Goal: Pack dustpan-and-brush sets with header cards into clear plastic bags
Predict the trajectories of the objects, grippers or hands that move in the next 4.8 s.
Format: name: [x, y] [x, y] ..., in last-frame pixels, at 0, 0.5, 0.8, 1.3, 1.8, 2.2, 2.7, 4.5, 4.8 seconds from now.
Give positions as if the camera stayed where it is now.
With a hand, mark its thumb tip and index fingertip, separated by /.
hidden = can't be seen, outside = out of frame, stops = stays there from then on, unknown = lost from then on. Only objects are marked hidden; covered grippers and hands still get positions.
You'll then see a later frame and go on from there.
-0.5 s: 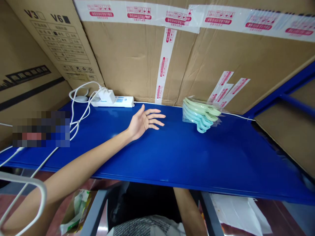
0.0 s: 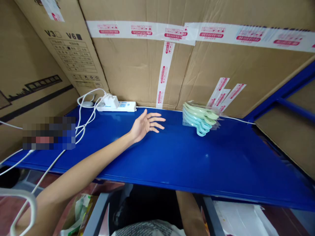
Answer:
green plastic dustpan: [201, 109] [201, 109] [201, 109] [201, 109] [199, 109] [203, 100] [153, 128] [157, 151] [157, 151]
green plastic dustpan: [200, 114] [200, 114] [200, 114] [200, 114] [200, 114] [199, 108] [153, 134] [168, 119] [163, 125]
green hand brushes: hidden hidden hidden hidden hidden hidden [152, 128] [166, 119] [163, 126]
clear plastic bags: [199, 108] [199, 108] [199, 108] [199, 108] [197, 108] [200, 98] [148, 131] [158, 136] [156, 135]
yellow-green header cards: hidden hidden hidden hidden hidden [197, 91] [142, 124] [135, 120] [147, 119]
left hand: [149, 107]/[161, 116] [150, 109]/[160, 117] [148, 108]/[157, 115] [151, 110]/[158, 118] [149, 109]/[155, 118] [146, 110]/[153, 117] unknown

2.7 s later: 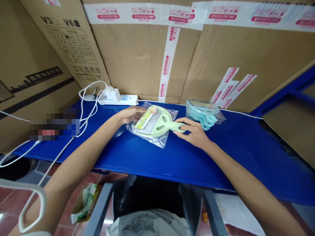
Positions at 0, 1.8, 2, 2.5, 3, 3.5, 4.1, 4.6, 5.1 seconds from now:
green plastic dustpan: [157, 123] [160, 145] stops
green plastic dustpan: [156, 128] [172, 113] [166, 120] [165, 128] [163, 131] stops
green hand brushes: [156, 123] [171, 113] [167, 120] [163, 128] [161, 131] stops
clear plastic bags: [151, 126] [161, 130] [160, 129] [158, 133] stops
yellow-green header cards: [146, 118] [138, 114] [150, 113] [131, 101] [143, 107] [158, 122] [217, 155] [212, 163] [212, 163]
right hand: [175, 133]/[181, 137] [190, 120]/[202, 129] [183, 127]/[196, 133] [179, 130]/[192, 136] [181, 138]/[189, 142] [187, 120]/[186, 124] [207, 137]/[204, 134] [204, 131]/[211, 135] [179, 138]/[186, 138]

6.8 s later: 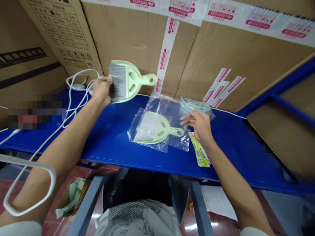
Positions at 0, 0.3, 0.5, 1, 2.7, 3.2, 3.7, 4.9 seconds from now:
green plastic dustpan: [155, 129] [154, 129] [153, 131] [175, 105] [154, 119] stops
green plastic dustpan: [127, 81] [127, 85] [130, 89] [149, 124] [153, 127] stops
green hand brushes: [125, 82] [125, 86] [129, 90] hidden [152, 118] stops
clear plastic bags: [166, 121] [148, 133] [148, 135] [172, 110] [194, 95] [165, 115] [111, 116] [104, 109]
left hand: [116, 78]/[114, 80] [117, 84]/[114, 85] [119, 84]/[118, 86] [146, 112]/[144, 109] [151, 111]/[148, 113] [144, 88]/[153, 97] [112, 107]/[115, 93] [115, 132]/[135, 112]
right hand: [188, 109]/[188, 116] [166, 123]/[169, 120] [166, 125]/[169, 118] [190, 109]/[193, 107] [212, 102]/[218, 101] [184, 110]/[189, 107] [179, 115]/[179, 112] [167, 130]/[166, 129]

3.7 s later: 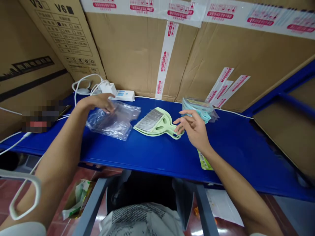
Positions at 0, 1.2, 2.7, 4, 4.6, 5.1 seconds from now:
green plastic dustpan: [156, 123] [156, 123] [154, 110] [144, 89] [149, 125] [154, 120]
green hand brushes: [155, 122] [155, 122] [157, 104] [168, 98] [179, 87] [179, 89]
clear plastic bags: [113, 119] [106, 113] stops
left hand: [115, 110]/[118, 96] [117, 135]/[137, 114] [146, 117]/[149, 107] [130, 92]/[130, 92] [139, 121]/[140, 114] [155, 138]/[162, 132]
right hand: [180, 117]/[180, 114] [169, 132]/[168, 131] [162, 118]/[165, 117] [172, 115]/[177, 114] [181, 104]/[181, 102] [181, 105]/[180, 102]

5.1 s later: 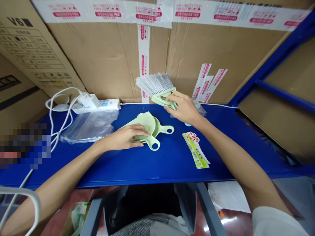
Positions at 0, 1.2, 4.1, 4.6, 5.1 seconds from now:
green plastic dustpan: [141, 127] [141, 118] [136, 109] stops
green plastic dustpan: [155, 126] [143, 121] [136, 113] stops
green hand brushes: [160, 91] [159, 110] [162, 114] stops
left hand: [145, 145]/[152, 137] [154, 136]/[154, 131] [65, 113]/[37, 120] [69, 112]/[50, 114] [67, 78]/[66, 76]
right hand: [166, 106]/[165, 104] [161, 117]/[160, 115] [191, 100]/[187, 100] [191, 100]/[187, 100] [193, 102]/[192, 103]

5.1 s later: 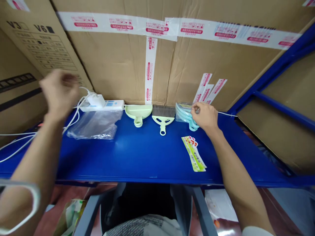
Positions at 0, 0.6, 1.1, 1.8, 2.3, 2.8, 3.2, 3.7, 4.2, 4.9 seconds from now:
bagged blue dustpan-and-brush sets: [186, 113] [186, 113] [186, 113] [186, 113] [186, 113] [186, 113] [183, 113] [167, 99] [142, 115] [140, 117]
left hand: [80, 80]/[78, 77] [140, 125]/[143, 126] [139, 126]/[144, 125] [139, 126]/[142, 130] [138, 123]/[142, 116] [140, 124]/[144, 116] [140, 119]/[143, 113] [135, 112]/[136, 106] [131, 110]/[132, 101] [132, 112]/[132, 107]
right hand: [193, 108]/[191, 109] [162, 131]/[160, 131] [163, 126]/[161, 126] [164, 129]/[160, 126] [163, 127]/[158, 126] [189, 113]/[197, 108] [191, 117]/[195, 109] [188, 110]/[188, 100] [170, 125]/[166, 111] [170, 126]/[165, 115]

